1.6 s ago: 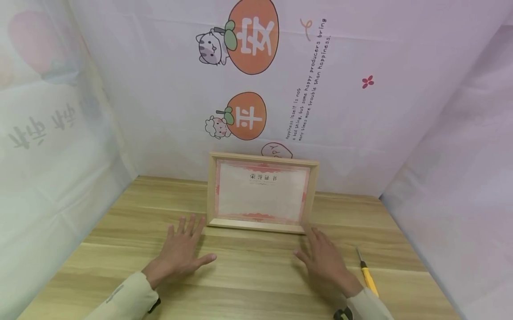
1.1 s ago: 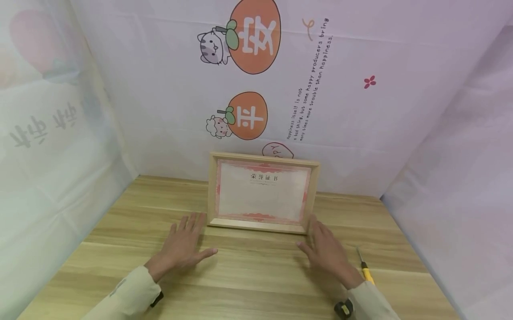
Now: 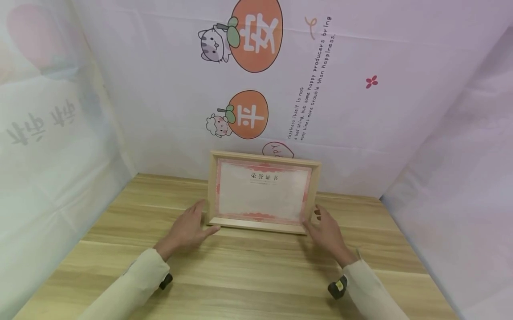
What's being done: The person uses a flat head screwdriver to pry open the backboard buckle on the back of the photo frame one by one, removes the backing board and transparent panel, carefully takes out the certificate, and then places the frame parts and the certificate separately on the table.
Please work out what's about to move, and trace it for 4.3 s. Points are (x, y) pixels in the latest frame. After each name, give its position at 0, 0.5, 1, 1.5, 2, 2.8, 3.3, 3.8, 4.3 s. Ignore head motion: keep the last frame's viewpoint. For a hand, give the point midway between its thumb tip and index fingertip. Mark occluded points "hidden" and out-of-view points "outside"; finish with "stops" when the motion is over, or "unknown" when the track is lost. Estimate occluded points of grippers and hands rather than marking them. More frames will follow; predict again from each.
left hand: (217, 213) (217, 204) (218, 200) (219, 193) (218, 189) (216, 189) (216, 188) (215, 190) (214, 194)
right hand: (315, 211) (316, 205) (314, 201) (314, 197) (314, 194) (315, 194) (314, 196) (314, 195) (315, 203)

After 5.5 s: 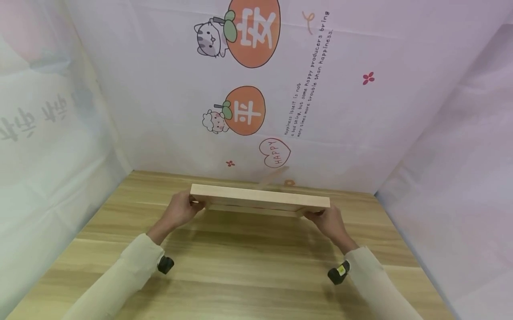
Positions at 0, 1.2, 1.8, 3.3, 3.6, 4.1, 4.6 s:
wooden photo frame: (259, 201) (257, 216) (256, 221) (252, 236) stops
left hand: (210, 200) (205, 204) (205, 205) (207, 224) stops
right hand: (312, 207) (311, 218) (315, 215) (306, 232) (306, 233) (307, 235) (314, 236)

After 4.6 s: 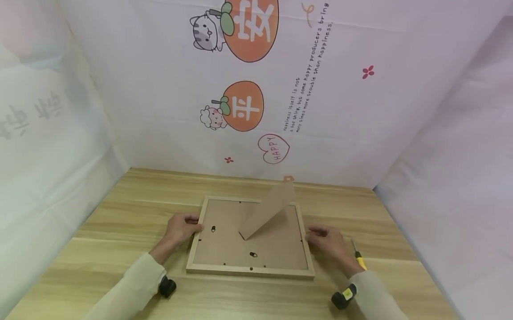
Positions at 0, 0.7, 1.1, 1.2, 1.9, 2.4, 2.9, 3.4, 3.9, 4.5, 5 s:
yellow-handled screwdriver: (360, 260) (360, 260) (359, 265) (359, 265) (334, 219) (277, 206) (239, 206) (236, 213) (235, 218) (227, 229) (222, 234)
right hand: (313, 232) (358, 241) (363, 254) (361, 257) (336, 218) (283, 207) (242, 209) (238, 215) (241, 221) (232, 232) (228, 238)

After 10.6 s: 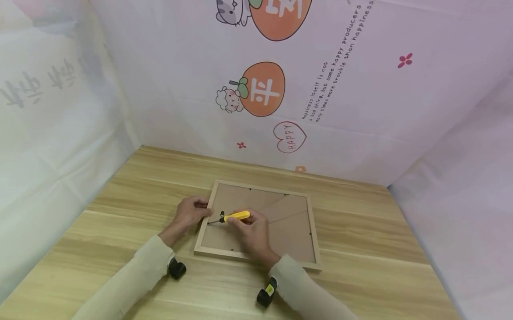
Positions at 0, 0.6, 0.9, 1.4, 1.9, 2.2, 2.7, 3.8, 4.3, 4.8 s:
yellow-handled screwdriver: (230, 218) (213, 208) (210, 208) (220, 208) (224, 211) (215, 207) (229, 211) (256, 219) stops
left hand: (215, 208) (214, 206) (214, 206) (216, 207) (215, 207) (215, 207) (215, 207) (221, 186) (219, 189) (212, 191)
right hand: (234, 215) (210, 207) (209, 207) (220, 209) (226, 210) (215, 209) (232, 210) (263, 219) stops

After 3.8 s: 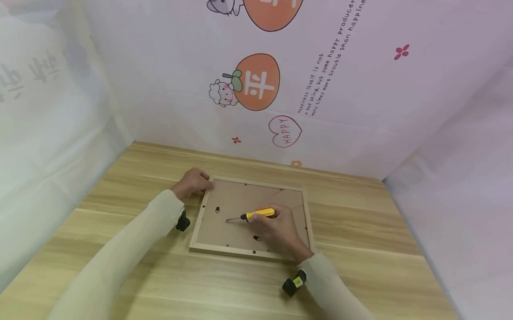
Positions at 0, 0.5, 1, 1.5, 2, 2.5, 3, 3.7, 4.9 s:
left hand: (215, 182) (213, 185) (206, 187) (202, 193) (199, 200) (198, 207) (214, 192) (219, 190) (212, 207)

